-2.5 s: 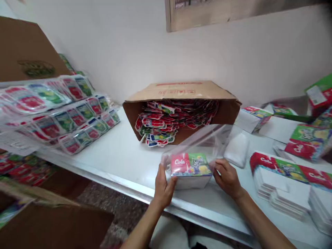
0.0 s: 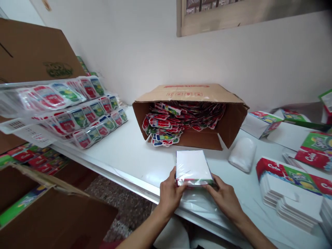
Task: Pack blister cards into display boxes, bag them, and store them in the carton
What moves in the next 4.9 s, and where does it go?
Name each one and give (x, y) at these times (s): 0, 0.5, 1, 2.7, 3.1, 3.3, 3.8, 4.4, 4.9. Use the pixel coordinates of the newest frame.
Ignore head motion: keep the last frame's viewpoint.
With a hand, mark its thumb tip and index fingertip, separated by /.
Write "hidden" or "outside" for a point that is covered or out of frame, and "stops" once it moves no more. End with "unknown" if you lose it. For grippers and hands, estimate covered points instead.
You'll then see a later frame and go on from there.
clear plastic bag: (195, 181) (190, 180) (191, 178) (191, 178) (191, 178) (191, 178) (191, 176) (189, 173) (191, 173)
left hand: (188, 182)/(177, 166) (176, 181)/(172, 170) unknown
right hand: (205, 184)/(206, 175) (204, 184)/(208, 192) (198, 201)/(198, 187) unknown

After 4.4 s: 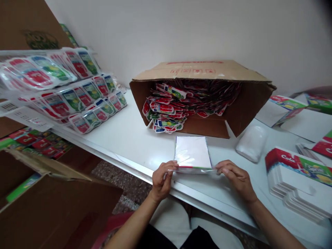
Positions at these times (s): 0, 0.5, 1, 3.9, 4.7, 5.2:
closed Cola/Sprite display box: (192, 154) (195, 156) (196, 157) hidden outside outside
clear plastic bag: (193, 162) (195, 162) (197, 162) hidden outside outside
right hand: (223, 171)/(219, 177) (224, 169)/(219, 173) (225, 166)/(220, 165) outside (34, 215)/(34, 185) (42, 212)/(43, 183)

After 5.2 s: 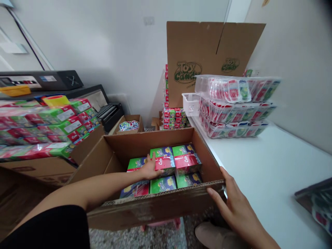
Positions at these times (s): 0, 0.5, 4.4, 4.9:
left hand: (164, 173)/(154, 155) (178, 167)/(171, 152) unknown

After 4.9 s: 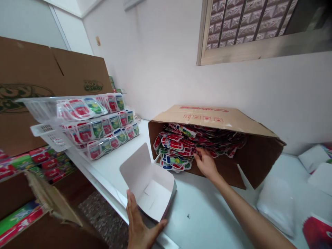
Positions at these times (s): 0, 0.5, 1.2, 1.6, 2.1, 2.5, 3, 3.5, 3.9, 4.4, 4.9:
open display box with white interior: (149, 187) (151, 180) stops
stack of blister cards: (197, 151) (202, 160) (204, 192) (201, 192) (206, 214) (215, 213) (235, 222) (222, 221) (216, 213) stops
red and green blister card: hidden hidden hidden hidden (203, 148) (224, 175) hidden hidden hidden hidden hidden
red and green blister card: hidden hidden hidden hidden hidden (235, 171) (235, 171) (235, 171) (235, 171) (228, 175) hidden
left hand: (160, 212)/(130, 195) (208, 214)/(190, 194) (204, 194)/(200, 201) (196, 192)/(195, 198) (208, 201)/(202, 189) (215, 210)/(211, 198) (224, 222)/(221, 209) (218, 229)/(210, 201) (217, 221)/(213, 205) (215, 220)/(212, 217) (209, 213)/(203, 202)
right hand: (194, 153)/(194, 148) (209, 166)/(206, 167) (211, 198)/(211, 202) (196, 150)/(197, 150) (211, 155)/(212, 159) (239, 182)/(234, 182) (222, 202)/(219, 201) (229, 228)/(228, 196) (227, 218)/(223, 212) (223, 186)/(223, 179) (239, 211)/(218, 202)

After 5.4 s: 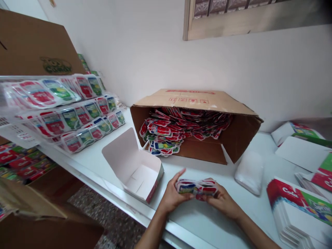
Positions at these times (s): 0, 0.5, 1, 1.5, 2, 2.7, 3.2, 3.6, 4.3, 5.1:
red and green blister card: hidden hidden (191, 136) (195, 173) hidden hidden hidden hidden hidden hidden
red and green blister card: hidden hidden hidden hidden hidden (194, 153) (199, 180) hidden hidden hidden
left hand: (195, 198)/(189, 175) (195, 192)/(195, 189) (193, 192)/(193, 188) (195, 192)/(193, 186) (196, 195)/(188, 176) (196, 196)/(194, 187) (195, 195)/(190, 182) (194, 191)/(188, 178) (195, 194)/(194, 186) (196, 195)/(194, 186)
right hand: (202, 197)/(199, 188) (191, 137)/(189, 139) (198, 140)/(196, 141) (208, 179)/(204, 177) (203, 201)/(197, 191) (201, 154)/(200, 156) (210, 183)/(207, 184) (212, 193)/(202, 180) (190, 122)/(191, 118) (211, 162)/(206, 156)

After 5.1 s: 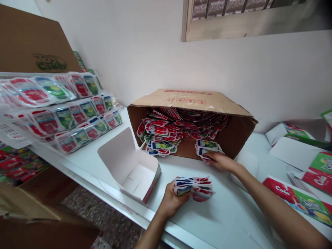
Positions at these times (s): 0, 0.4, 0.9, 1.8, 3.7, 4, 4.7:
red and green blister card: (209, 154) (201, 165) (199, 178) hidden hidden hidden hidden
red and green blister card: (207, 145) (207, 145) (207, 145) (207, 145) (196, 163) hidden hidden
left hand: (193, 195)/(191, 186) (193, 196)/(190, 187) (193, 197)/(188, 183) (194, 201)/(188, 181) (195, 205)/(188, 176) (194, 202)/(183, 174) (193, 202)/(189, 182)
right hand: (208, 162)/(203, 156) (198, 172)/(196, 170) (208, 180)/(197, 180) (211, 180)/(202, 179) (208, 169)/(200, 167) (211, 173)/(198, 179) (217, 124)/(214, 124)

